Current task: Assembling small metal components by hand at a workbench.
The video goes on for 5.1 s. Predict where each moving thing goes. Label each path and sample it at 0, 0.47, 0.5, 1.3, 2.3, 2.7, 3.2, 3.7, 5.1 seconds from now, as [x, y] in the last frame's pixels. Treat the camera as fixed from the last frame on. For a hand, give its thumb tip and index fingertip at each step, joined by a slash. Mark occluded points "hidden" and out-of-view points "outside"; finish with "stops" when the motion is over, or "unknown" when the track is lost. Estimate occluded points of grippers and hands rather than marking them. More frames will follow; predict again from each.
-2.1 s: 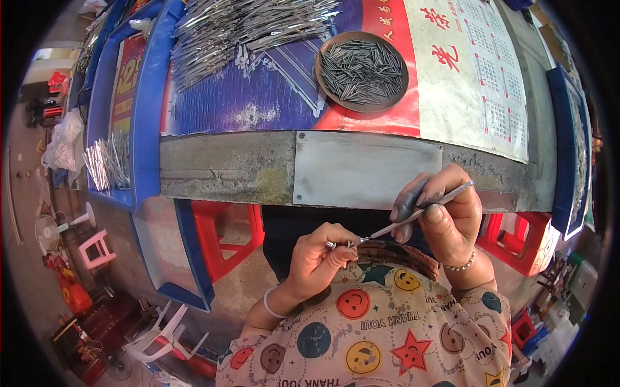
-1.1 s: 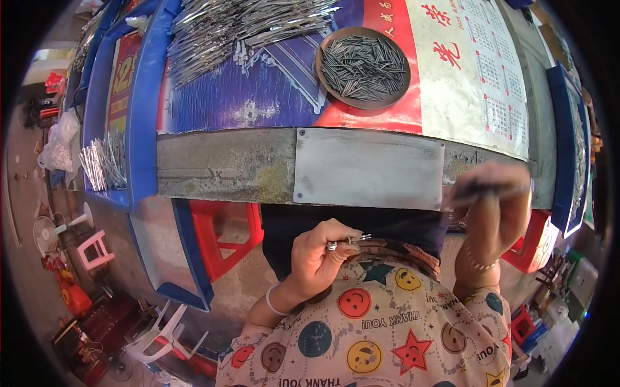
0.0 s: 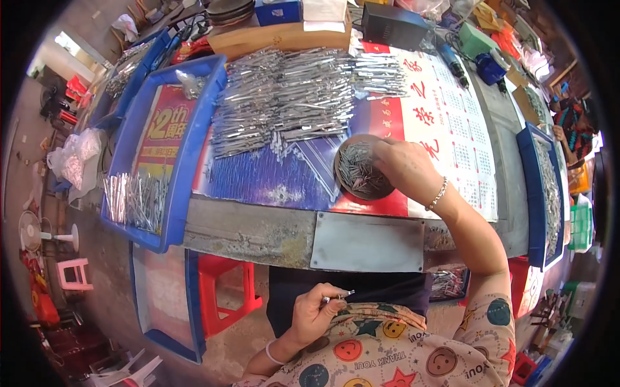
slim silver metal handle: [344, 294] [352, 293] [353, 293] [364, 290] [360, 297] [363, 297] [360, 295] [356, 289] [373, 248]
slim silver metal handle: [325, 299] [332, 297] [334, 298] [343, 295] [341, 300] [345, 301] [343, 299] [340, 295] [363, 240]
small dark metal pin: hidden hidden hidden hidden [374, 290] [375, 291] [369, 290] [364, 285] [376, 233]
left hand: [343, 300]/[341, 294] [350, 300]/[349, 293] [350, 300]/[350, 292] [362, 296]/[360, 290] [360, 303]/[359, 295] [361, 303]/[359, 296] [358, 303]/[353, 298] [353, 295]/[348, 292] [361, 250]/[379, 257]
right hand: [382, 162]/[384, 156] [383, 148]/[385, 147] [383, 149]/[385, 149] [378, 258]/[379, 260] [388, 286]/[383, 278] [389, 291]/[389, 282] [376, 288]/[377, 282] [369, 276]/[372, 278] [415, 267]/[420, 260]

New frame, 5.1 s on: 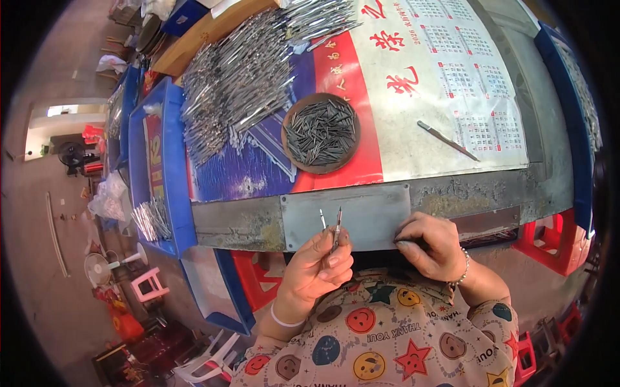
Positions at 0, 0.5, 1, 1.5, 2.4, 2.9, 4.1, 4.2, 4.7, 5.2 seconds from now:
slim silver metal handle: [337, 230] [323, 168] hidden hidden hidden hidden hidden hidden hidden hidden
slim silver metal handle: [324, 223] [287, 154] [287, 136] [287, 120] [306, 279] [324, 276] [329, 279] [329, 279] [331, 281] [334, 288]
small dark metal pin: [340, 212] [325, 153] hidden hidden hidden hidden hidden hidden hidden hidden
left hand: [323, 234]/[344, 240] [308, 178]/[330, 178] [328, 20]/[327, 20] [306, 122]/[316, 118] [306, 281]/[313, 275] [325, 280]/[333, 273] [320, 287]/[335, 281] [319, 287]/[334, 281] [322, 289]/[334, 284] [334, 293]/[336, 288]
right hand: [400, 246]/[404, 238] [396, 254]/[402, 244] [393, 259]/[398, 246] [394, 248]/[399, 238] [332, 131]/[328, 122] [338, 190]/[327, 171] [328, 265]/[335, 259] [324, 268]/[332, 262] [323, 269]/[331, 263] [338, 280]/[350, 272]

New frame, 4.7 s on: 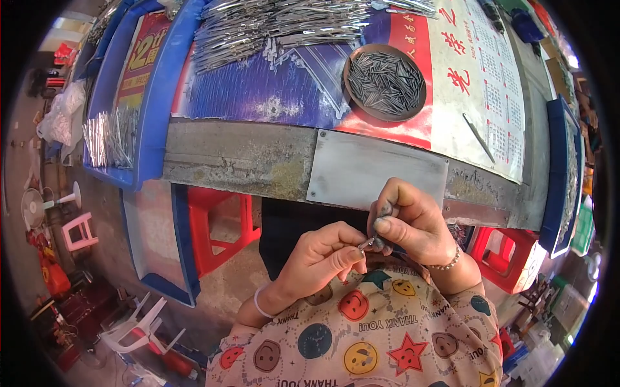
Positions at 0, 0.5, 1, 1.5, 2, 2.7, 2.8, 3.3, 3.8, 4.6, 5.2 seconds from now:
slim silver metal handle: [366, 244] [369, 253] [369, 260] [368, 248] [365, 247] [366, 235] [369, 234] hidden hidden hidden hidden
left hand: [357, 252]/[365, 248] [366, 259]/[365, 254] [366, 266]/[366, 264] [361, 256]/[355, 244] [358, 256]/[353, 243] [354, 247]/[353, 230] [358, 245]/[358, 229] [403, 75]/[415, 60] [411, 1]/[415, 1] [119, 121]/[118, 116] [152, 79]/[149, 68]
right hand: [379, 225]/[383, 220] [384, 241]/[393, 234] [382, 250]/[392, 246] [386, 240]/[389, 239] [377, 239]/[382, 240] [377, 225]/[376, 229] [381, 224]/[379, 228] [448, 206]/[450, 206] [436, 204]/[443, 202] [451, 187]/[449, 187] [441, 184]/[441, 184]

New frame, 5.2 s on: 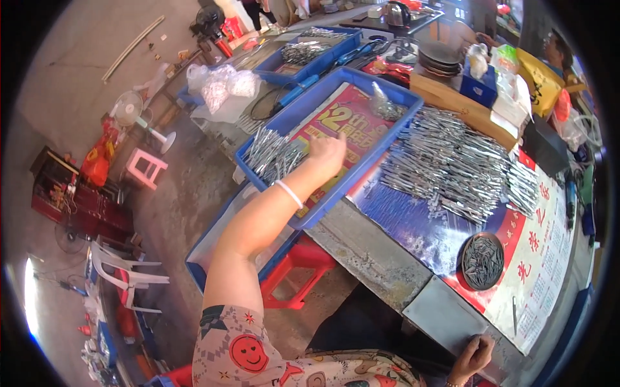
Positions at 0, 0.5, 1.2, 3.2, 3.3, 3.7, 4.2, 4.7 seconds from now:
slim silver metal handle: hidden [403, 240] [399, 349] [415, 354] stops
left hand: [335, 148]/[336, 137] [392, 251]/[410, 217] [391, 356]/[405, 346] [408, 358]/[417, 353] [408, 359]/[417, 353] [406, 361]/[415, 357] [405, 355]/[415, 346] [398, 356]/[414, 346]
right hand: [476, 338]/[476, 338] [467, 342]/[470, 341] [492, 265]/[494, 262] [442, 342]/[438, 345] [441, 342]/[438, 345] [429, 350]/[431, 351] [434, 350]/[434, 349] [429, 352]/[430, 355]

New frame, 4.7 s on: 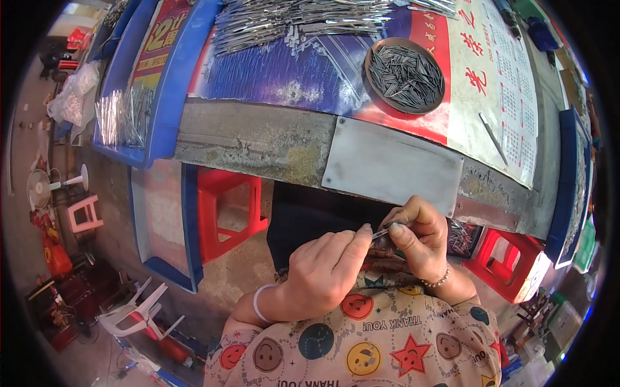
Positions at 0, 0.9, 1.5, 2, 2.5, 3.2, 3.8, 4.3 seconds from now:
slim silver metal handle: [379, 234] [463, 21] hidden hidden hidden hidden hidden hidden
left hand: [354, 246]/[364, 227] [453, 21]/[456, 17] [412, 41]/[417, 30] [125, 136]/[128, 131] [144, 143]/[153, 142] [131, 162]/[139, 149] [122, 157]/[126, 152] [250, 241]/[252, 234]
right hand: [392, 227]/[396, 229] [450, 210]/[459, 205] [450, 209]/[454, 204] [456, 195]/[459, 190] [457, 197]/[458, 192] [442, 205]/[447, 197] [448, 159]/[454, 151] [426, 84]/[424, 78]

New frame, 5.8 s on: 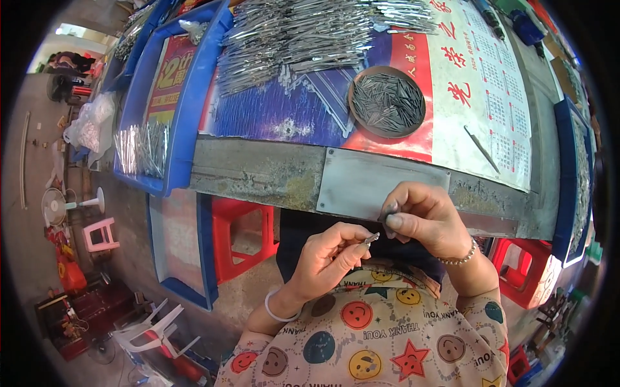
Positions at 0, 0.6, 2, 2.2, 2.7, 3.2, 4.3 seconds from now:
slim silver metal handle: [370, 239] [368, 246] [372, 258] [393, 294] [342, 261] [318, 235] [344, 259]
left hand: [362, 247]/[368, 236] [361, 251]/[365, 242] [360, 269]/[361, 259] [372, 296]/[377, 286] [350, 267]/[348, 260] [324, 244]/[330, 250] [338, 262]/[343, 266]
right hand: [394, 218]/[391, 217] [393, 240]/[389, 228] [393, 259]/[393, 253] [371, 269]/[374, 262] [355, 256]/[357, 243] [333, 272]/[336, 250] [354, 238]/[361, 239]

